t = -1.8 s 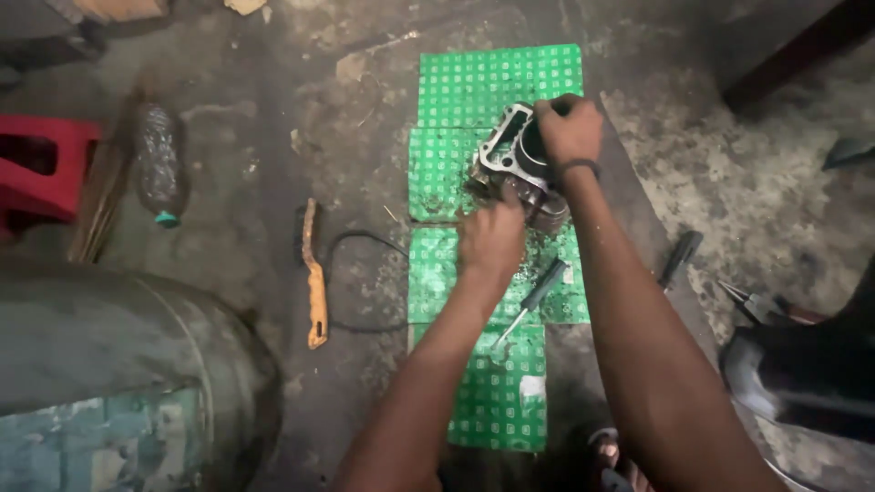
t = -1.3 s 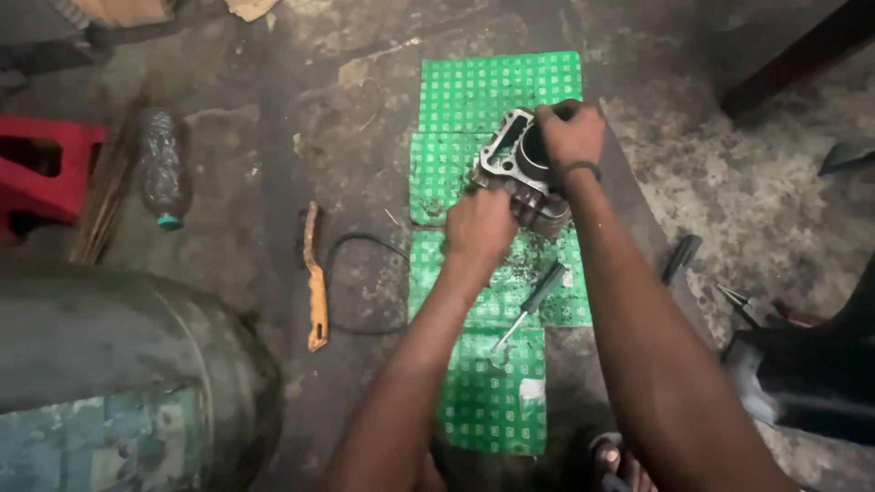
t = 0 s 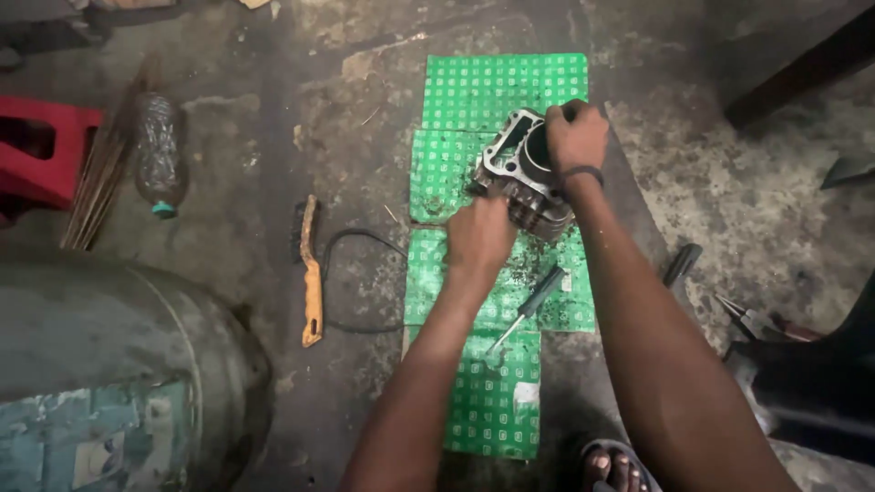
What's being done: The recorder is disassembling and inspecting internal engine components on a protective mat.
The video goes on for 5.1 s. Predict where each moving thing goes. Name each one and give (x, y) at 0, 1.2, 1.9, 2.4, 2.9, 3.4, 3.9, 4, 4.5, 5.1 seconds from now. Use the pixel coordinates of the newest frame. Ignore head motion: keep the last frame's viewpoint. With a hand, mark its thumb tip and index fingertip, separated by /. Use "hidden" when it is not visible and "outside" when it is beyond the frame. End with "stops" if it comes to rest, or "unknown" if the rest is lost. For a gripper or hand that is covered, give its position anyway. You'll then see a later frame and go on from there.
left hand: (497, 217)/(491, 205) (518, 208)/(518, 215) (515, 221)/(508, 224) (499, 213)/(491, 201) (515, 199)/(507, 202) (495, 205)/(482, 194) (502, 207)/(490, 195) (505, 207)/(495, 197) (485, 205)/(475, 189) (477, 212)/(473, 185)

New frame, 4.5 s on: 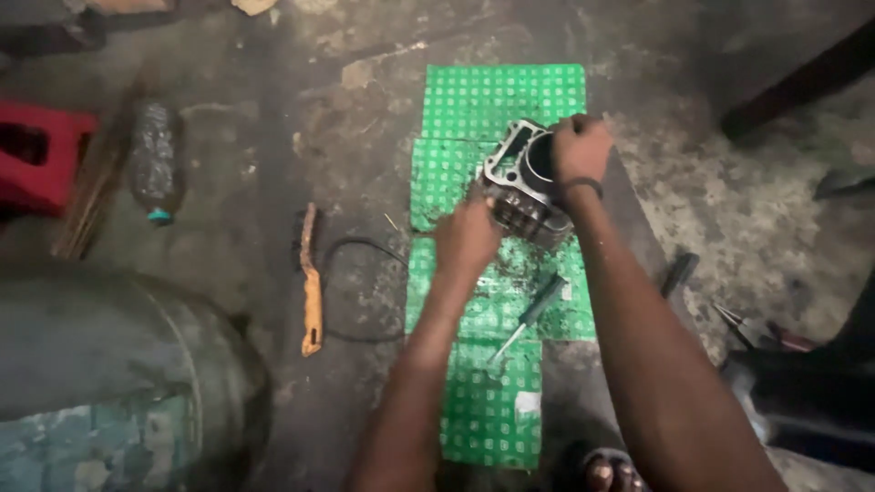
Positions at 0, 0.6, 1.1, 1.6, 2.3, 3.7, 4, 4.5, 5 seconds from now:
thin metal scraper blade: hidden (471, 204) hidden hidden (478, 203) hidden (502, 197) (474, 195) (477, 182)
left hand: (486, 214)/(475, 198) (477, 221)/(474, 194) (494, 228)/(479, 195) (515, 213)/(499, 203) (490, 227)/(487, 217) (504, 218)/(498, 218) (511, 208)/(501, 208) (483, 220)/(480, 202) (485, 207)/(491, 209)

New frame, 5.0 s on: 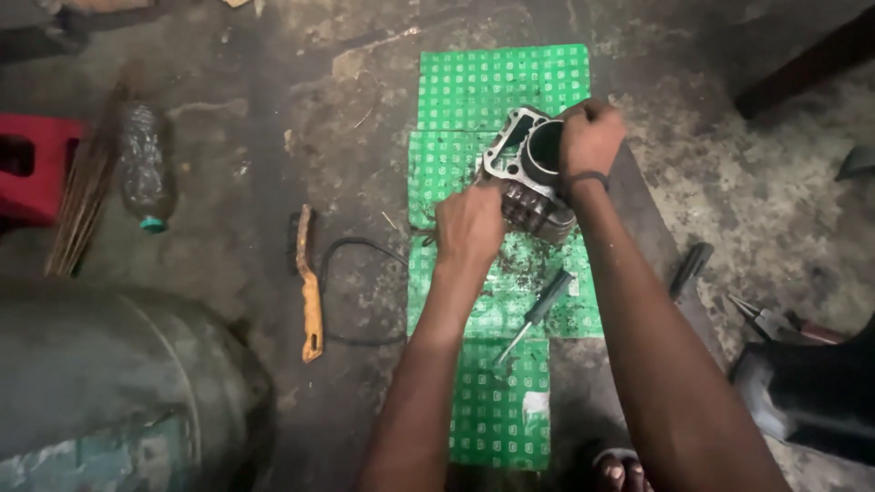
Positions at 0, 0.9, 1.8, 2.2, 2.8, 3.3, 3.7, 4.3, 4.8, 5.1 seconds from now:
thin metal scraper blade: (477, 178) (474, 204) hidden hidden hidden hidden (508, 238) (514, 229) (518, 223) (531, 238)
left hand: (486, 205)/(492, 206) (494, 216)/(496, 205) (511, 212)/(503, 194) (514, 228)/(498, 201) (529, 221)/(520, 213) (520, 222)/(509, 215) (537, 238)/(524, 218) (564, 263)/(559, 256) (521, 226)/(520, 230) (530, 254)/(527, 241)

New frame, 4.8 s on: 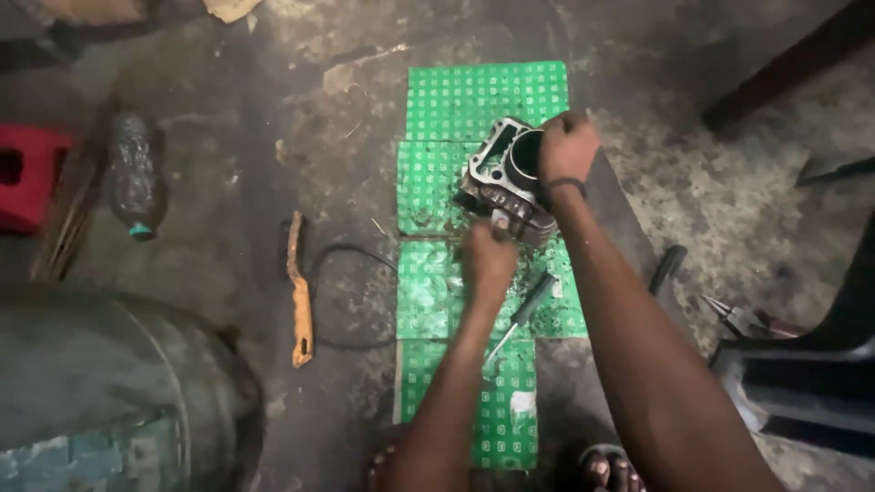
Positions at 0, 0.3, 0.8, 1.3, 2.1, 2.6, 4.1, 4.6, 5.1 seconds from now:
finned metal engine cylinder block: (513, 179) (510, 183) (519, 179) (515, 182) (514, 177) (522, 166) (537, 159) (531, 160) (524, 158)
thin metal scraper blade: (499, 223) (512, 237) (511, 225) (495, 218) (481, 226) (482, 219) hidden (464, 182) (465, 181)
left hand: (501, 226)/(501, 229) (511, 252)/(508, 240) (514, 243)/(507, 240) (497, 239)/(493, 235) (483, 229)/(479, 234) (490, 228)/(483, 231) (554, 228)/(550, 223) (468, 189)/(464, 190) (514, 202)/(504, 204)
right hand: (557, 121)/(553, 119) (554, 123)/(552, 120) (559, 124)/(553, 123) (558, 124)/(554, 122) (510, 175)/(525, 114) (522, 149)/(537, 117) (535, 122)/(555, 104) (532, 123)/(551, 104) (520, 125)/(541, 106)

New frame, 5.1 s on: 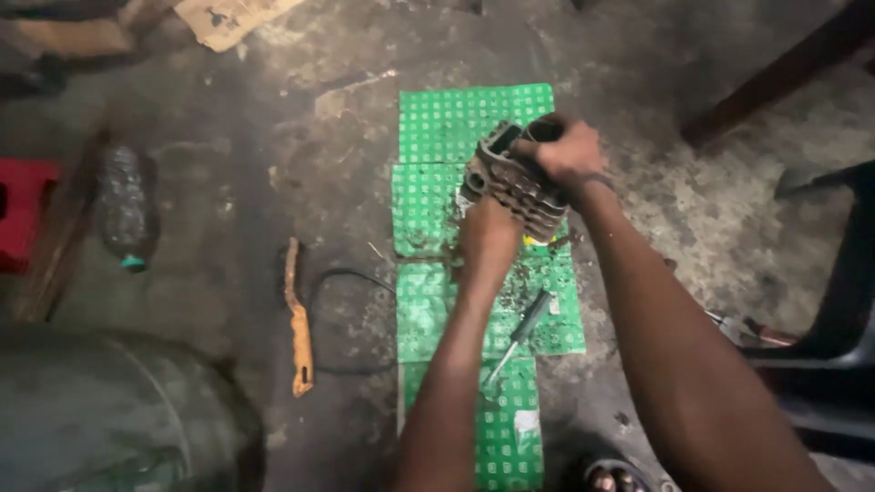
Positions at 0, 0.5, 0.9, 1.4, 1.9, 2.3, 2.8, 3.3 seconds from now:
finned metal engine cylinder block: (521, 178) (526, 180) (530, 178) (532, 176) (543, 171) (539, 168) (536, 173) (532, 175)
thin metal scraper blade: (464, 200) (465, 198) (435, 177) (439, 146) (454, 131) (451, 135) (446, 139) (427, 127)
left hand: (511, 221)/(501, 222) (464, 199)/(469, 192) (466, 189)/(469, 192) (465, 177)/(464, 177) (467, 173)/(471, 174) (468, 171)/(482, 177) (473, 174)/(474, 180) (439, 163)/(443, 158)
right hand: (517, 146)/(535, 128) (523, 147)/(540, 127) (532, 141)/(545, 120) (530, 139)/(544, 122) (543, 133)/(551, 118) (538, 129)/(546, 115) (527, 130)/(548, 117) (528, 130)/(551, 118)

